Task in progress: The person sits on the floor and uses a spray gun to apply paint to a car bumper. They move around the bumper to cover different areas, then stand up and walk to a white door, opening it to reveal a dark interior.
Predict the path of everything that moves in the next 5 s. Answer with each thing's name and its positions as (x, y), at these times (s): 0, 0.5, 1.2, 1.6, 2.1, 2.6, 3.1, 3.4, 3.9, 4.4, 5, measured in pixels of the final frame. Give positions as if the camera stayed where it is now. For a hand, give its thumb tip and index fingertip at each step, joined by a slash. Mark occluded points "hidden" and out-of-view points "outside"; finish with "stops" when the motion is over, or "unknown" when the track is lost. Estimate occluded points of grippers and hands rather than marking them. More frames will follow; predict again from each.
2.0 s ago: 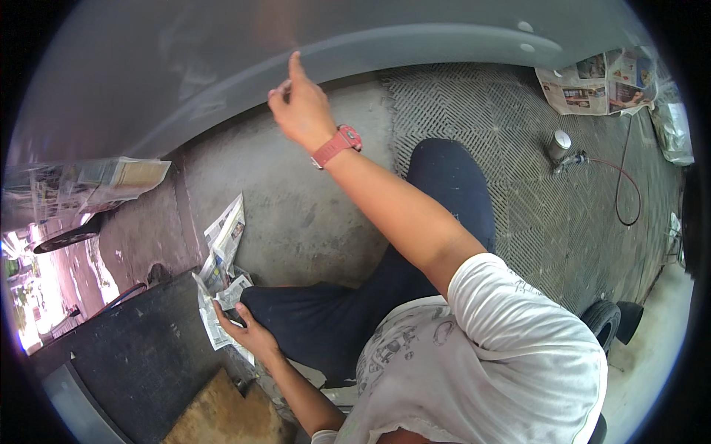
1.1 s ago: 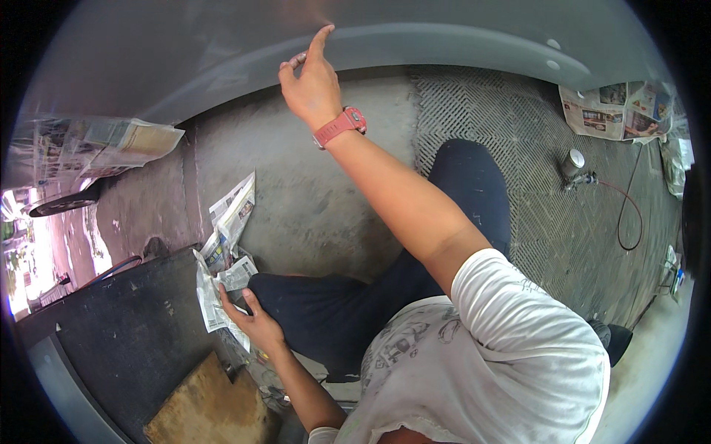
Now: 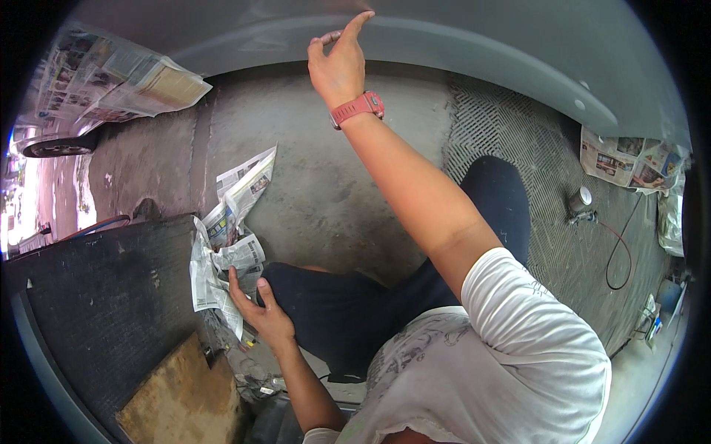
metal spray gun with paint cup: (579, 211) (579, 211) (579, 211) (579, 211) (579, 211) (579, 211) (579, 211) (579, 211) (579, 211) (579, 211) (595, 262)
round silver paint cup lid: (585, 195) (585, 195) (585, 195) (585, 195) (585, 195) (585, 195) (585, 195) (585, 195) (585, 195) (585, 195) (606, 245)
left hand: (260, 279)/(232, 269) (261, 282)/(232, 272) (262, 287)/(234, 277) (264, 273)/(236, 264) (276, 236)/(251, 224) (344, 302)/(322, 281) (407, 398)/(377, 379) (480, 409)/(456, 389) (566, 370)/(557, 342) (594, 320)/(592, 278) (589, 334)/(587, 298)
right hand: (315, 45)/(375, 18) (278, 43)/(321, 17) (228, 65)/(263, 23) (320, 166)/(335, 170) (499, 196)/(507, 188) (508, 329)/(515, 316) (493, 408)/(494, 404) (527, 395)/(521, 396) (583, 319)/(580, 314) (569, 226)/(574, 209) (583, 270)/(579, 262)

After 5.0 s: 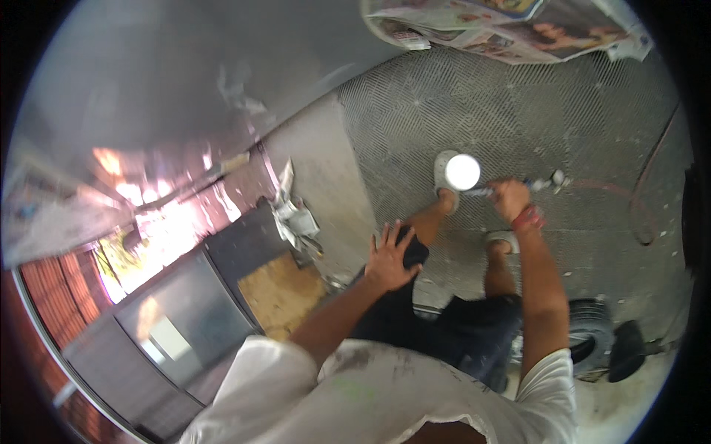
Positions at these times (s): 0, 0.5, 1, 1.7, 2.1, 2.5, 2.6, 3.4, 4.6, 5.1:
metal spray gun with paint cup: (478, 189) (570, 395) hidden hidden hidden hidden hidden hidden hidden hidden
round silver paint cup lid: (462, 171) outside hidden hidden hidden hidden hidden hidden hidden hidden
left hand: (419, 267)/(411, 230) (499, 310)/(495, 272) (554, 230)/(535, 195) unknown
right hand: (497, 196)/(491, 185) (567, 361)/(589, 336) unknown

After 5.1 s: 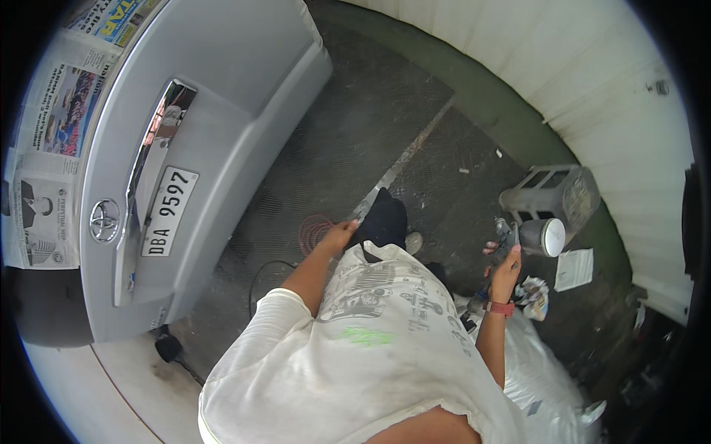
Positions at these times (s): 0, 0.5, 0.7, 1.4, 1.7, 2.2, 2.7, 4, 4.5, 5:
metal spray gun with paint cup: (514, 235) (535, 119) (528, 72) (492, 3) (489, 2) outside outside outside outside outside
round silver paint cup lid: (553, 236) (565, 107) (551, 56) outside outside outside outside outside outside outside
red air hose: (315, 233) (320, 190) (323, 171) (365, 136) (405, 130) (453, 109) (465, 30) hidden hidden outside
left hand: (361, 223)/(355, 226) (394, 157)/(388, 167) (400, 109)/(395, 118) (441, 108)/(435, 119) (453, 110)/(447, 121) (469, 106)/(465, 116) (443, 63)/(438, 74) unknown
right hand: (518, 245)/(506, 234) (540, 115)/(530, 112) (531, 67)/(521, 69) outside/(490, 12) outside/(488, 10) outside outside outside outside outside

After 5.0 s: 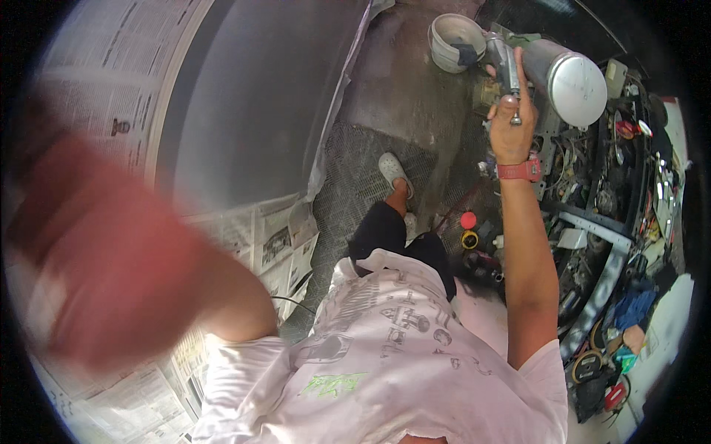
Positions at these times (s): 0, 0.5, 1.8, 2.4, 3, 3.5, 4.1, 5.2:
metal spray gun with paint cup: (517, 72) (391, 43) (384, 87) (353, 110) (399, 13) (347, 123) (378, 43) (338, 91)
round silver paint cup lid: (578, 90) (443, 19) (387, 43) (342, 66) outside (341, 79) (383, 2) (329, 37)
red air hose: (450, 211) hidden (367, 211) (363, 212) (382, 203) (368, 207) (376, 211) (363, 199)
right hand: (510, 91)/(513, 54) (395, 53)/(385, 35) (390, 88)/(374, 87) (360, 111)/(348, 109) (400, 5)/(393, 20) (353, 122)/(340, 121) (386, 36)/(381, 55) (347, 83)/(339, 101)

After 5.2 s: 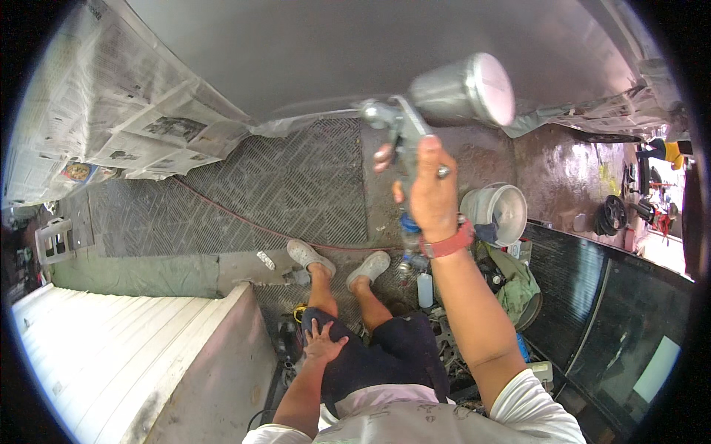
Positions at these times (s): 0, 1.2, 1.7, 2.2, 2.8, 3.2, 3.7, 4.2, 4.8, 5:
metal spray gun with paint cup: (411, 122) (418, 139) (557, 146) (572, 168) (330, 196) (416, 147) (521, 159) (479, 146) (365, 144) (438, 139)
round silver paint cup lid: (492, 89) (509, 105) (612, 157) (611, 192) (349, 176) (446, 133) (561, 171) (527, 151) (418, 110) (497, 123)
red air hose: (267, 228) (286, 242) (300, 238) (302, 230) (288, 204) (311, 208) (294, 216) (289, 214) (272, 224) (265, 224)
right hand: (430, 134)/(393, 127) (439, 164)/(407, 125) (578, 160)/(554, 132) (585, 170)/(564, 156) (327, 218)/(326, 199) (409, 161)/(412, 138) (522, 164)/(509, 158) (479, 156)/(461, 154) (374, 162)/(358, 136) (444, 152)/(421, 153)

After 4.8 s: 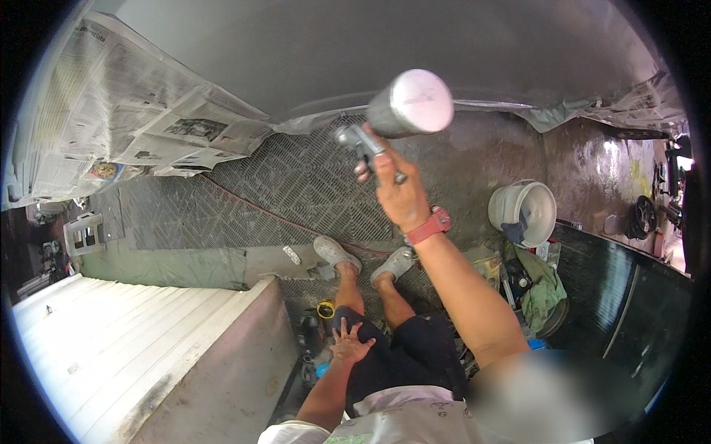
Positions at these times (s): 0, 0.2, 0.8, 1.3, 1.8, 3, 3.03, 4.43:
metal spray gun with paint cup: (370, 139) (450, 132) (577, 163) (396, 139) (517, 117) (311, 290) (309, 289) (387, 241)
round silver paint cup lid: (423, 101) (512, 112) (626, 184) (472, 96) (596, 110) (333, 293) (330, 292) (429, 238)
red air hose: (278, 219) (275, 219) (283, 225) (266, 232) (271, 231) (247, 213) (247, 213) (230, 214)
left hand: (375, 341)/(359, 323) (375, 339)/(359, 321) (371, 339)/(355, 320) (374, 338)/(357, 320) (373, 336)/(358, 318) (351, 334)/(341, 316) (350, 333)/(340, 316) (343, 323)/(331, 312)
right hand: (378, 156)/(365, 131) (456, 145)/(433, 147) (589, 167)/(564, 150) (414, 152)/(382, 156) (542, 132)/(508, 104) (308, 320)/(312, 304) (307, 318)/(311, 302) (378, 272)/(377, 229)

